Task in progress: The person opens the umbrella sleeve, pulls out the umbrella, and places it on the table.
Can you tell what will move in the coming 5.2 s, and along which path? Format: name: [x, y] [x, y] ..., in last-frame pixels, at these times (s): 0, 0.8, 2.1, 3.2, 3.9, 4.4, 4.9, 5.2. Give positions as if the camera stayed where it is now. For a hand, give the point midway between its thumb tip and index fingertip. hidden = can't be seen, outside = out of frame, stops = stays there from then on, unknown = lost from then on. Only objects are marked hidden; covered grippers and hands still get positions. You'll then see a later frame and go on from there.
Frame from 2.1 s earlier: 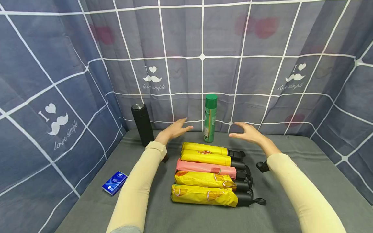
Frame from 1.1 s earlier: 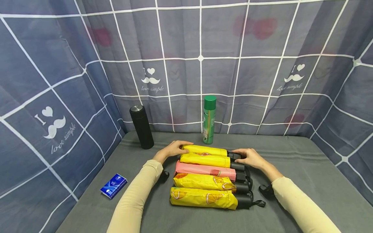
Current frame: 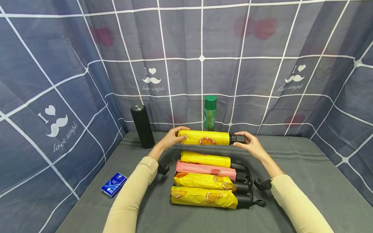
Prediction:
yellow orange-print umbrella sleeve: [204, 138] [205, 136] [192, 137] [187, 137] [180, 140] [179, 145] stops
black and yellow folded umbrella: [237, 139] [239, 137] [237, 137] [237, 138] [243, 140] [243, 148] [243, 151] [243, 152]
left hand: [186, 134] [182, 133] [168, 134] [164, 135] [161, 136] [162, 140] [163, 142] [169, 139]
right hand: [235, 139] [242, 135] [256, 135] [265, 138] [272, 143] [270, 149] [266, 155] [266, 157]

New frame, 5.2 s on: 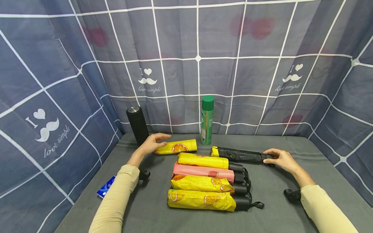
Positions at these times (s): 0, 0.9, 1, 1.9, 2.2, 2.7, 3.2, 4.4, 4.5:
yellow orange-print umbrella sleeve: [203, 161] [204, 162] [205, 162] [205, 147] [205, 147] [199, 147] [196, 148] [190, 146] [188, 146]
black and yellow folded umbrella: [235, 167] [236, 167] [236, 167] [241, 151] [243, 150] stops
left hand: [166, 142] [193, 162] [192, 162] [190, 146] [191, 146] [182, 144] [176, 146] [168, 145] [167, 145]
right hand: [264, 158] [265, 154] [263, 153] [237, 152] [238, 151] [246, 149] [249, 150] [255, 148] [257, 149]

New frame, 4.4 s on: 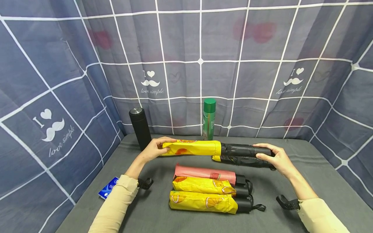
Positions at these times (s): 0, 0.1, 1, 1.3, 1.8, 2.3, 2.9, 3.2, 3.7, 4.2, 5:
yellow orange-print umbrella sleeve: [192, 148] [190, 147] [178, 153] [177, 156] stops
black and yellow folded umbrella: [245, 151] [245, 151] [247, 160] [247, 162] [246, 167] stops
pink watermelon-print umbrella sleeve: [205, 173] [205, 173] [205, 173] [205, 173] [205, 173] [205, 173] [205, 173] [205, 173] [206, 174] [207, 173] [205, 163]
black and pink folded umbrella: [241, 179] [241, 179] [241, 179] [241, 179] [241, 179] [241, 179] [241, 179] [241, 179] [241, 179] [241, 179] [242, 167]
left hand: [170, 146] [169, 146] [158, 152] [158, 154] [159, 156] [160, 153] [184, 169] [186, 173] [189, 174] [190, 173] [185, 161]
right hand: [256, 151] [258, 151] [271, 163] [270, 165] [268, 169] [267, 172] [270, 166] [268, 162] [263, 161] [259, 161] [241, 164]

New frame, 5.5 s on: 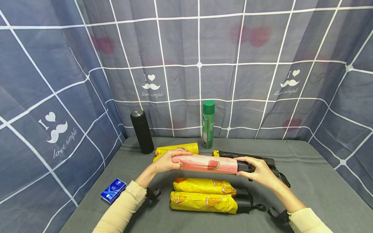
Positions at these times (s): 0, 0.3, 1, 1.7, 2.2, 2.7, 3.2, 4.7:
pink watermelon-print umbrella sleeve: [205, 164] [205, 162] [195, 160] [190, 158] [185, 160] [178, 165] [175, 168] [175, 169]
black and pink folded umbrella: [243, 167] [246, 164] [247, 162] [249, 162] [251, 165] [249, 170] [248, 174] [247, 178]
left hand: [185, 161] [185, 160] [175, 158] [170, 158] [162, 159] [160, 163] [159, 165] [170, 167]
right hand: [237, 168] [241, 165] [255, 162] [266, 163] [275, 167] [279, 172] [277, 176] [273, 183]

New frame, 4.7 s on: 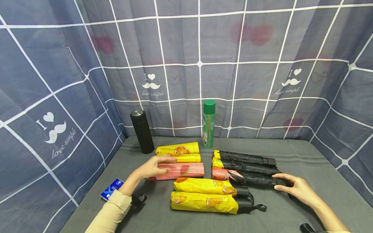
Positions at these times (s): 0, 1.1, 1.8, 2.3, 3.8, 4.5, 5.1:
yellow orange-print umbrella sleeve: [205, 186] [206, 187] [206, 185] [206, 176] [209, 166] [199, 165] [197, 167]
black and yellow folded umbrella: [242, 193] [243, 193] [242, 192] [244, 183] [257, 170] [255, 169] [259, 173]
left hand: [171, 167] [190, 186] [190, 185] [187, 174] [184, 164] [174, 162] [170, 164]
right hand: [274, 183] [279, 180] [272, 176] [257, 175] [253, 171] [262, 171] [270, 174]

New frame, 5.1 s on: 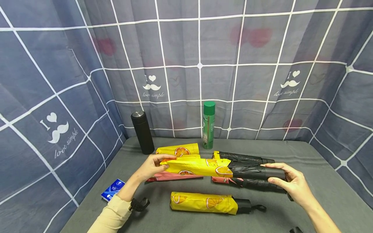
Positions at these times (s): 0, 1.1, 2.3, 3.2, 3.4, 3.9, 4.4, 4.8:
yellow orange-print umbrella sleeve: [196, 167] [183, 170] [177, 180] stops
black and yellow folded umbrella: [258, 173] [258, 177] [252, 189] stops
left hand: [170, 164] [155, 167] [154, 176] [156, 177] [157, 174] [179, 193] [186, 204] [186, 198]
right hand: [269, 174] [282, 180] [280, 192] [278, 198] [278, 193] [268, 192] [260, 196] [260, 197]

